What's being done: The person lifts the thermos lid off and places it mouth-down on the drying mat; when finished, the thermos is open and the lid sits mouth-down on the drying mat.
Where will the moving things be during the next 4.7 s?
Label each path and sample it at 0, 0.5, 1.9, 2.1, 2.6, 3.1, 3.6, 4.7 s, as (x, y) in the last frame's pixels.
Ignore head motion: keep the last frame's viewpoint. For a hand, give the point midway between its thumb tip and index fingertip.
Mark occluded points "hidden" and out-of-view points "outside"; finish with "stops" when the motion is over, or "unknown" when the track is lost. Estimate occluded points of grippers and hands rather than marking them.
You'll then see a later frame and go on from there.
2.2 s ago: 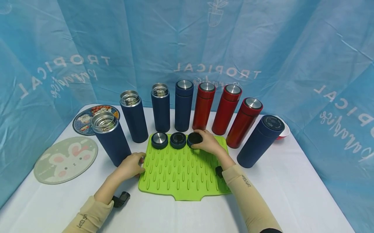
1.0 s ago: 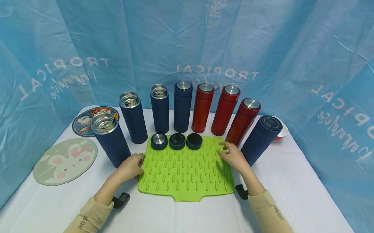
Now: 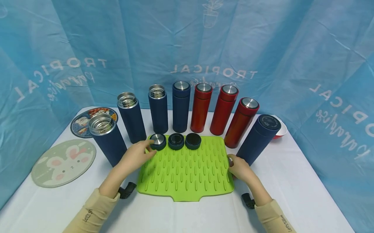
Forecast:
navy thermos body: (181, 111) (181, 111) (182, 109) (183, 110) (184, 108) (176, 118) (174, 128) (164, 142)
navy lid with silver top: (181, 88) (181, 88) (181, 88) (184, 91) (188, 88) (185, 92) (196, 115) (200, 140)
left hand: (152, 146) (176, 111) (176, 99) (178, 101) (181, 99) (178, 106) (181, 122) (181, 141)

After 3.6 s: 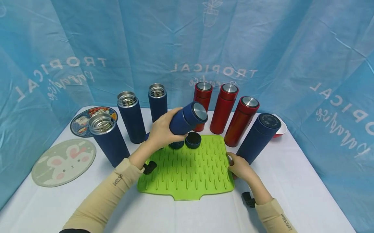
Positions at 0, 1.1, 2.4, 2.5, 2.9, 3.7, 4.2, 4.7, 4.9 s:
navy thermos body: (174, 127) (164, 141) (163, 143) (163, 143) (163, 145) (163, 146) stops
navy lid with silver top: (196, 114) (200, 139) (199, 143) (199, 143) (198, 145) (199, 146) (198, 146) (199, 146) (200, 148)
left hand: (181, 121) (181, 140) (180, 144) (180, 144) (180, 145) (180, 146) stops
right hand: (223, 160) (204, 131) (196, 139) (196, 140) (196, 144) (197, 140) (197, 143) (196, 139) (198, 138)

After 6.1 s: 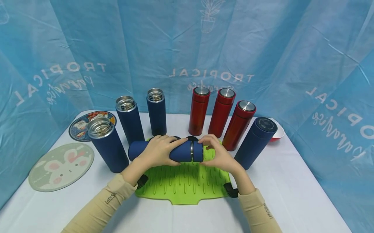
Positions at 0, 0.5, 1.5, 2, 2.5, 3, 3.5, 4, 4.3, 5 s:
navy thermos body: (161, 151) (162, 151) (161, 151) (161, 151) (161, 150) (162, 151) (163, 147) (165, 129) (170, 117) (179, 111)
navy lid with silver top: (198, 152) (198, 151) (199, 151) (199, 150) (199, 150) (201, 150) (207, 144) (210, 145) (210, 148) (211, 153)
left hand: (180, 152) (180, 152) (180, 151) (179, 151) (179, 151) (179, 150) (177, 144) (167, 117) (167, 105) (175, 99)
right hand: (195, 152) (196, 141) (197, 137) (196, 142) (196, 148) (197, 149) (204, 146) (206, 144) (206, 146) (204, 151)

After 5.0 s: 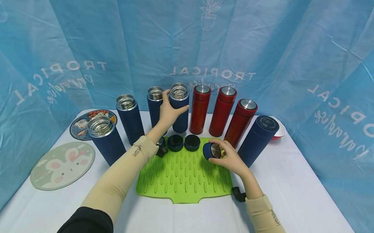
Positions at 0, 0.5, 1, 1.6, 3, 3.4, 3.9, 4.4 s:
navy lid with silver top: (212, 151) (212, 152) (212, 153) (212, 153) (211, 143) stops
left hand: (176, 98) (177, 101) (177, 101) (176, 101) (150, 169) (140, 164) (138, 171) (138, 174)
right hand: (205, 150) (206, 151) (206, 151) (206, 151) (203, 140) stops

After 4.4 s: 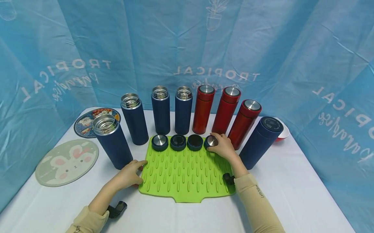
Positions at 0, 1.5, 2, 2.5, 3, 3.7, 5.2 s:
red thermos body: (202, 114) (202, 114) (203, 113) (203, 113) (203, 114) (206, 110) (210, 143)
red lid with silver top: (206, 92) (206, 92) (206, 92) (207, 92) (207, 92) (212, 88) (179, 134)
right hand: (205, 140) (203, 107) (200, 106) (199, 106) (199, 106) (201, 102) (190, 140)

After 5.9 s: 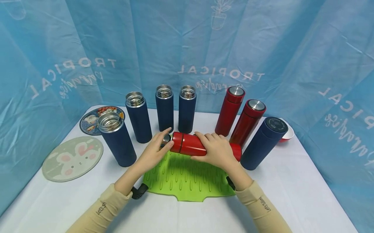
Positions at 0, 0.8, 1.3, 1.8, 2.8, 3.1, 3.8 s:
left hand: (169, 135) (172, 135) (169, 145) (170, 142) (170, 146) (170, 145) (170, 142)

